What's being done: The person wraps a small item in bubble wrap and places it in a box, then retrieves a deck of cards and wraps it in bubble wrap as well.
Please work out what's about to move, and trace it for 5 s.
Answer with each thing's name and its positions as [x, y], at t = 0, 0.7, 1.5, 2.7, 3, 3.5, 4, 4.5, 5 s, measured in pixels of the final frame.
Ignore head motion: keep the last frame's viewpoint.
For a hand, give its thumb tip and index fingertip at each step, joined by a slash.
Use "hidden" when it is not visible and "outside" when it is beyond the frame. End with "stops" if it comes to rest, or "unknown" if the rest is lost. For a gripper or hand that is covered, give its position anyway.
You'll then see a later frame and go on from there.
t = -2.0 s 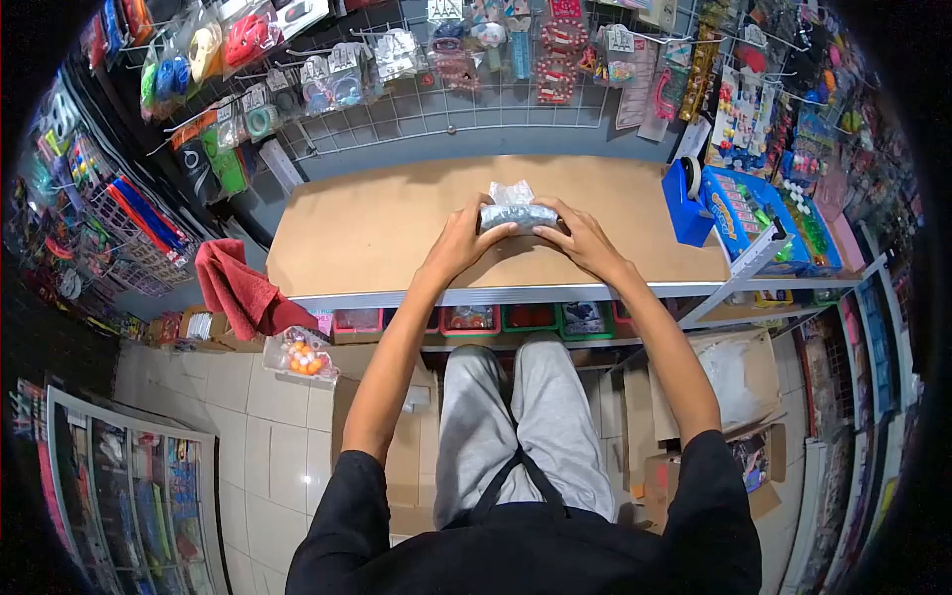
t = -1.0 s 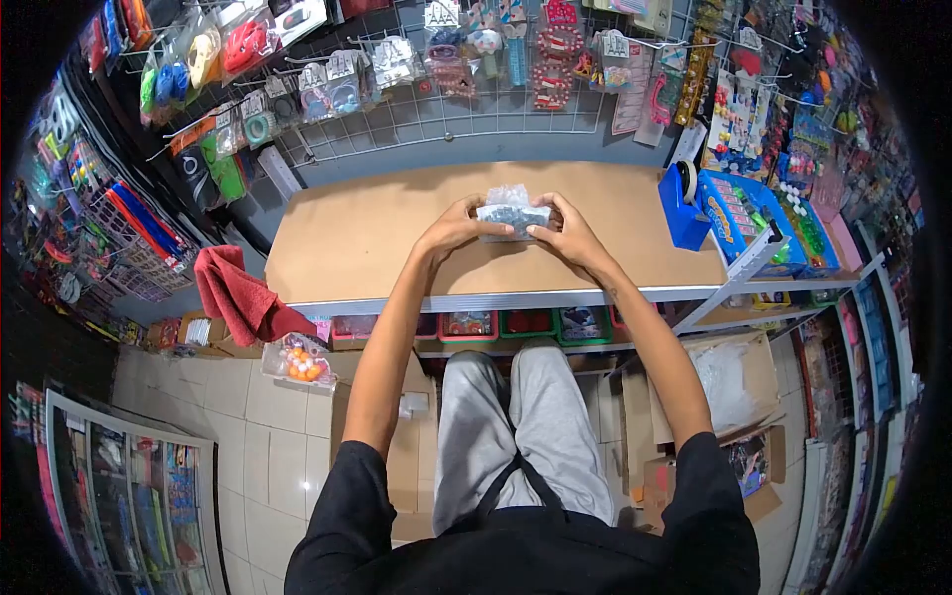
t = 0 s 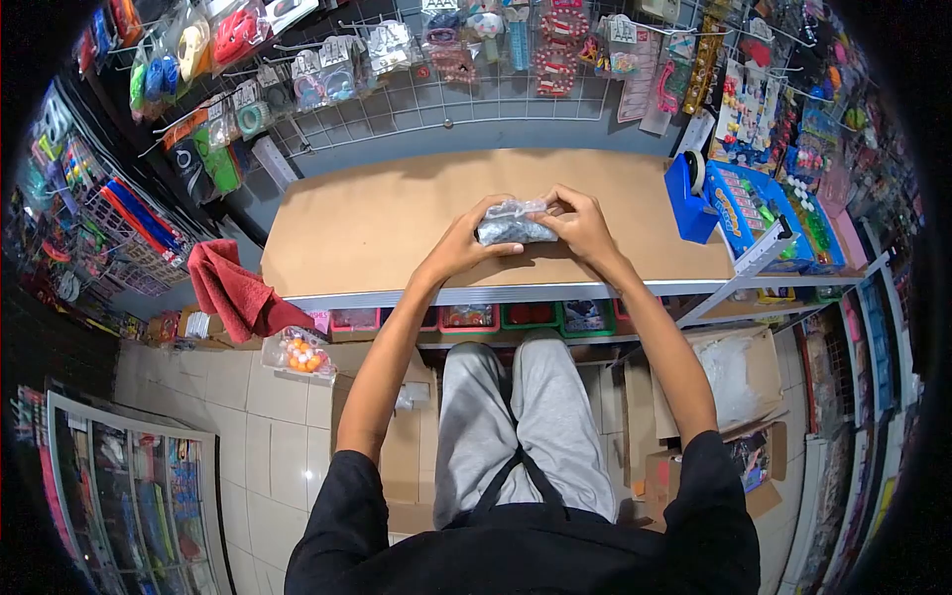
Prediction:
left hand: [520, 250]/[513, 203] [518, 250]/[522, 222] [517, 249]/[526, 233] unknown
right hand: [531, 219]/[537, 213] [552, 246]/[540, 224] [718, 185]/[724, 206] [711, 213]/[708, 218] [712, 218]/[709, 221] [707, 219]/[707, 220] [709, 218]/[709, 220] [708, 224]/[710, 225] [665, 241]/[666, 233]

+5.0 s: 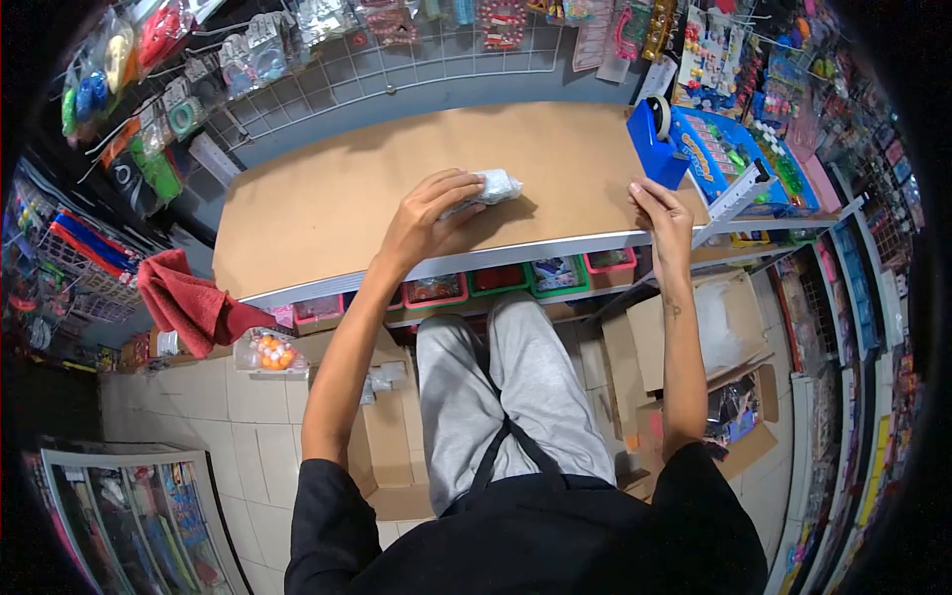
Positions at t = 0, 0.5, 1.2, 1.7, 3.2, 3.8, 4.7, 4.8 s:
small bubble-wrapped packet: [486, 189] [501, 196] [498, 203] [493, 209] [505, 240] [504, 245] [498, 287] [499, 285]
left hand: [477, 210]/[481, 186] [502, 222]/[494, 198] [504, 243]/[512, 232] [502, 253]/[508, 240] [499, 283]/[492, 279] [500, 291]/[495, 286] [506, 324]/[495, 293] [506, 322]/[492, 293]
right hand: [636, 190]/[636, 181] [592, 208]/[598, 184] [547, 236]/[533, 223] [533, 248]/[523, 237] [541, 275]/[560, 246] [522, 276]/[545, 252] [523, 297]/[536, 269] [525, 297]/[536, 270]

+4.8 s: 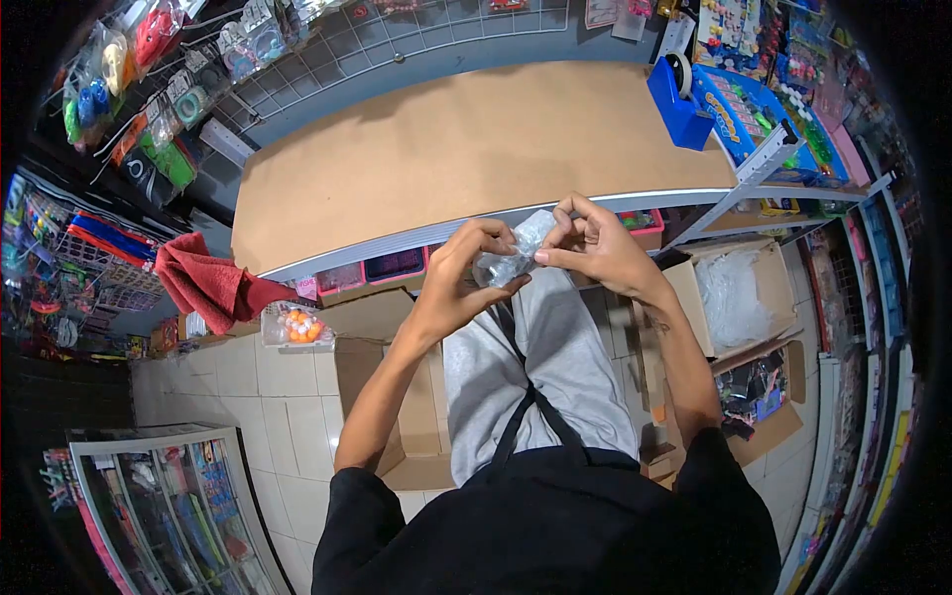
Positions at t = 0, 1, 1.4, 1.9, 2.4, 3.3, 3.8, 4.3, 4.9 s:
small bubble-wrapped packet: [518, 248] [515, 246] [516, 254] [517, 263] [508, 291] [410, 378] [429, 345] hidden hidden
left hand: [522, 285]/[506, 255] [521, 278]/[495, 247] [519, 286]/[494, 251] [504, 273]/[496, 238] [498, 302]/[489, 282] [400, 383]/[399, 384] [456, 417]/[450, 410] [455, 402]/[442, 391] [513, 130]/[508, 115]
right hand: [541, 259]/[552, 231] [541, 262]/[555, 229] [542, 272]/[527, 245] [543, 294]/[531, 218] [516, 304]/[510, 268] [492, 342]/[487, 322] [514, 327]/[511, 308] [581, 270]/[582, 261] [748, 304]/[750, 300]

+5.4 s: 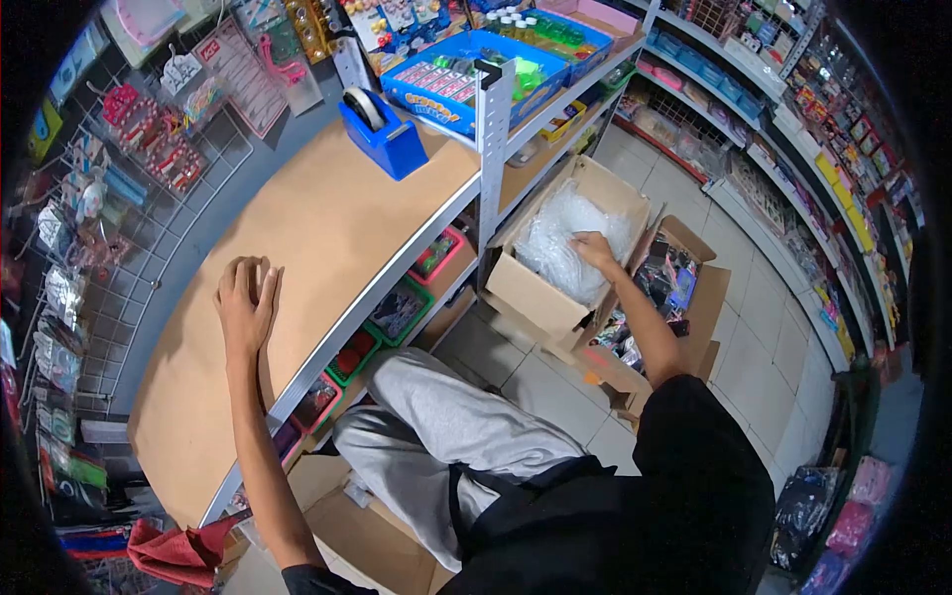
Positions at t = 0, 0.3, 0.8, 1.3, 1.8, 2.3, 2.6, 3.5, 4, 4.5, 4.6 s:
right hand: [567, 244]/[572, 239] [571, 246]/[571, 235] [582, 237]/[584, 238] [586, 244]/[595, 239] [588, 245]/[590, 238] [593, 253]/[596, 245] [593, 248]/[596, 237] [591, 249]/[599, 243] [589, 247]/[597, 240] [592, 247]/[605, 246] [591, 247]/[604, 247]

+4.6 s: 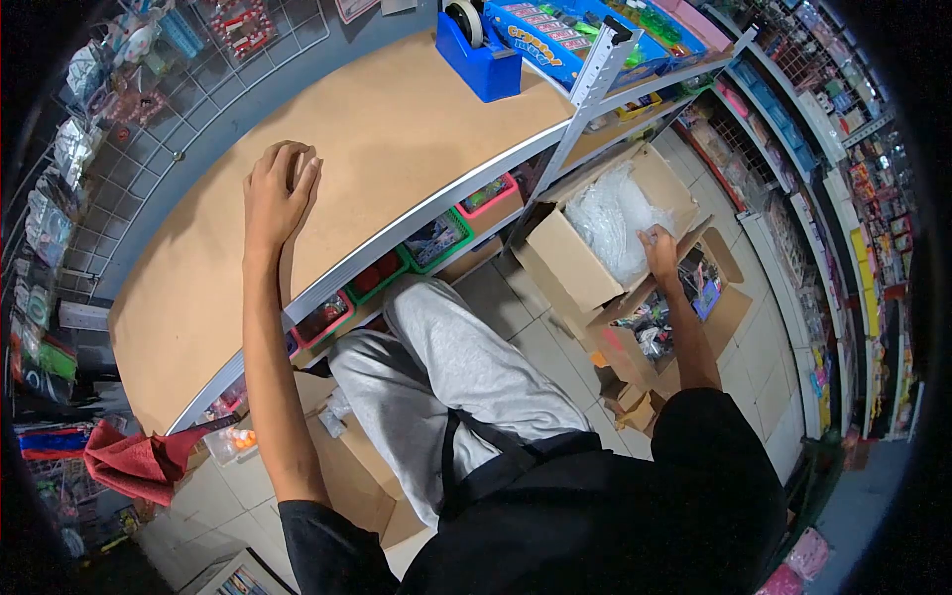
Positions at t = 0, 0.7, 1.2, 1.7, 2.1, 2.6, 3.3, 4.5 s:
bubble wrap sheet: hidden hidden hidden [626, 215] [644, 217] [663, 214] [527, 234] [262, 231]
left hand: [312, 161]/[302, 149] [313, 162]/[304, 150] [314, 163]/[304, 151] [313, 162]/[304, 151] [312, 164]/[304, 152] [310, 165]/[301, 152] [537, 287]/[493, 176] [226, 252]/[196, 225]
right hand: [638, 231]/[649, 235] [638, 231]/[649, 238] [636, 230]/[648, 235] [649, 223]/[651, 226] [672, 215]/[673, 218] [691, 210]/[694, 215] [520, 222]/[487, 193] [284, 228]/[278, 186]

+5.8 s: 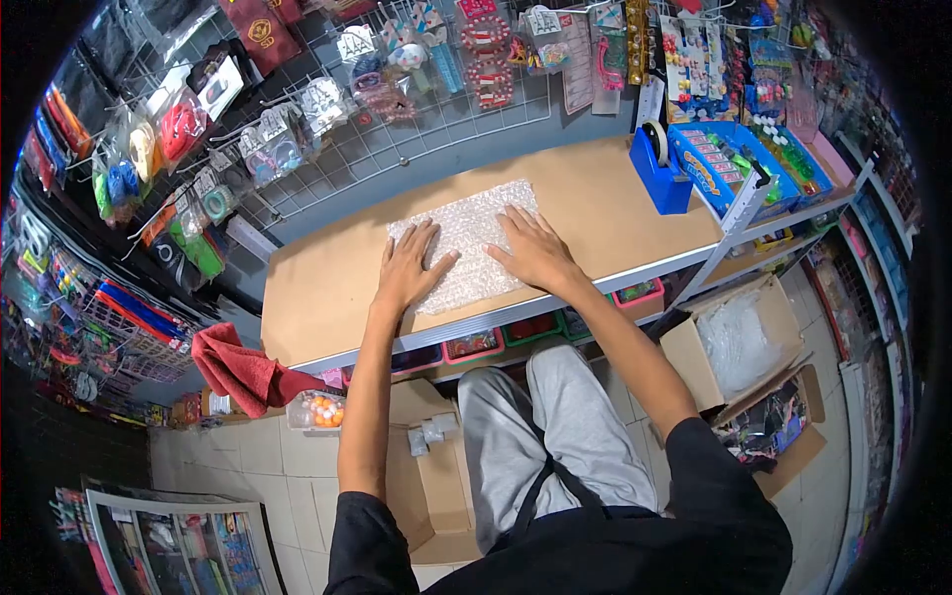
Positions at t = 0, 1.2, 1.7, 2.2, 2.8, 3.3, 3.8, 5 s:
card deck with blue-pink picture: hidden hidden [724, 459] [737, 458] [776, 408] [534, 229] [468, 226] [479, 190]
white card deck with colorful picture: hidden hidden hidden hidden hidden hidden [450, 209] [468, 249]
left hand: [455, 258]/[434, 227] [443, 252]/[435, 225] [449, 253]/[440, 226] [445, 251]/[437, 226] [447, 255]/[436, 227] [466, 229]/[471, 216] [440, 220]/[445, 218] [459, 272]/[468, 231]
right hand: [489, 249]/[503, 214] [749, 436]/[749, 434] [717, 472]/[733, 451] [731, 467]/[742, 460] [784, 412]/[782, 398] [544, 216]/[539, 198] [471, 208]/[472, 201] [493, 193]/[491, 177]

